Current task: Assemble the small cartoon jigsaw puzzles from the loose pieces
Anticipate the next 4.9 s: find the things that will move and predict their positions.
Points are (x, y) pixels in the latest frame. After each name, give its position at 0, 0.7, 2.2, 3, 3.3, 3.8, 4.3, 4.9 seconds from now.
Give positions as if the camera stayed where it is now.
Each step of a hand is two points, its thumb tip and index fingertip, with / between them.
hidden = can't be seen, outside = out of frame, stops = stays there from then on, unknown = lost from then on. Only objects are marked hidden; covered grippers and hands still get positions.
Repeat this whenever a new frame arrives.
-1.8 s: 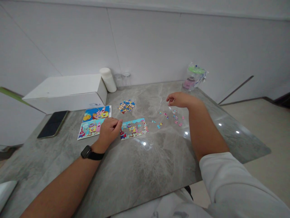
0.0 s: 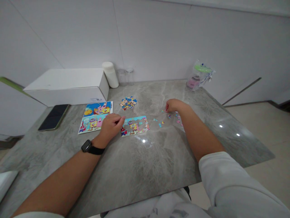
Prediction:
pink and red jigsaw piece: (167, 111) (160, 103) (138, 121) (138, 120) (140, 122) (140, 123) (138, 125) (138, 125)
left hand: (124, 118)/(118, 126) (126, 118)/(120, 126) (135, 130)/(136, 127) (135, 131)/(138, 127) stops
right hand: (168, 112)/(167, 111) (161, 104)/(161, 104) (141, 123)/(139, 123) (141, 121)/(139, 122) (144, 124)/(141, 122) (144, 124)/(142, 123) (145, 123)/(144, 121) (144, 120)/(142, 120)

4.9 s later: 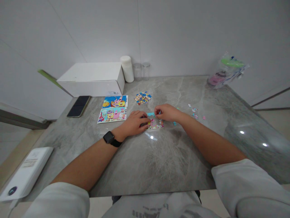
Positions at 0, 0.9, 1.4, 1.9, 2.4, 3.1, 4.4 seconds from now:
right hand: (158, 116)/(156, 116) (161, 111)/(158, 111) (159, 115)/(156, 115) (158, 116)/(155, 114) (158, 116)/(154, 114) (157, 113)/(155, 112) (158, 116)/(157, 117)

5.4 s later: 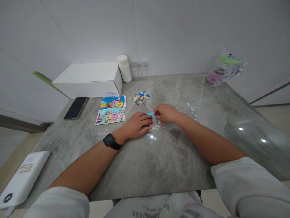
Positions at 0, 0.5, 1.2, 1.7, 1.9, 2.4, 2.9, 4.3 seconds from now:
left hand: (150, 129)/(154, 124) (151, 129)/(154, 124) (143, 115)/(139, 122) (140, 114)/(139, 119) (140, 114)/(139, 119) (141, 116)/(143, 118) (145, 117)/(140, 124) (138, 113)/(137, 121)
right hand: (157, 116)/(156, 116) (158, 114)/(157, 114) (161, 107)/(160, 108) (162, 106)/(161, 108) (161, 107)/(160, 108) (161, 107)/(161, 108) (177, 93)/(174, 95) (170, 118)/(168, 117)

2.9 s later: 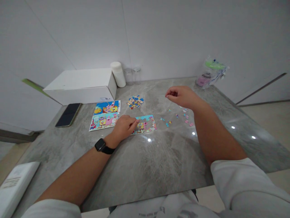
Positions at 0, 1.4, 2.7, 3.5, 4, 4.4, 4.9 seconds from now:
light blue jigsaw piece: (163, 119) (162, 118) (139, 120) (139, 116) stops
left hand: (139, 121)/(134, 128) (132, 117)/(132, 125) (138, 120)/(136, 124) (136, 120)/(137, 120) (139, 122)/(139, 118) (139, 122)/(138, 119) (135, 117)/(135, 114)
right hand: (168, 97)/(166, 98) (164, 121)/(162, 119) (140, 123)/(140, 119) (139, 117)/(141, 113) (138, 119)/(141, 115) stops

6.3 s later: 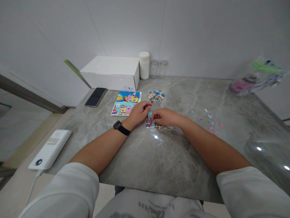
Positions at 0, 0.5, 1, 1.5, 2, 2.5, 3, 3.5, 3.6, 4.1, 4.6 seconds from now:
light blue jigsaw piece: (152, 121) (152, 120) (154, 117) (153, 117) (153, 118) (153, 113) (155, 107) (154, 107) (154, 107) (176, 109) (180, 114)
left hand: (149, 107)/(152, 106) (150, 107)/(152, 107) (150, 107)/(153, 107) (149, 108)/(153, 108) (149, 109)/(153, 108) (150, 109)/(153, 109) (153, 110)/(151, 112) stops
right hand: (156, 121)/(152, 122) (156, 121)/(153, 122) (156, 117)/(154, 117) (156, 118)/(153, 118) (156, 118)/(153, 118) (155, 115)/(152, 115) (156, 108)/(155, 106) (154, 108)/(155, 106) (155, 107)/(156, 106) (176, 111)/(176, 110) (182, 113)/(180, 113)

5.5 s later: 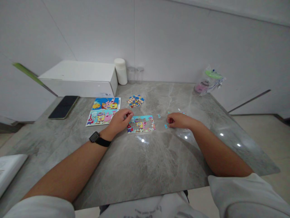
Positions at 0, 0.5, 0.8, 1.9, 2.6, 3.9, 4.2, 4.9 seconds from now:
yellow and blue jigsaw piece: (169, 124) (170, 124) (165, 115) (134, 119) (135, 120) (136, 124) (136, 124) (138, 125)
left hand: (133, 114)/(132, 117) (133, 115)/(133, 117) (134, 115)/(134, 118) (133, 121)/(132, 124) (133, 121)/(132, 125) (134, 126)/(134, 127) (135, 127)/(135, 127) (137, 131)/(140, 128)
right hand: (170, 126)/(169, 125) (171, 126)/(170, 125) (167, 117)/(166, 117) (137, 119)/(135, 117) (137, 120)/(138, 121) (138, 125)/(139, 125) (138, 125)/(138, 125) (140, 120)/(140, 120)

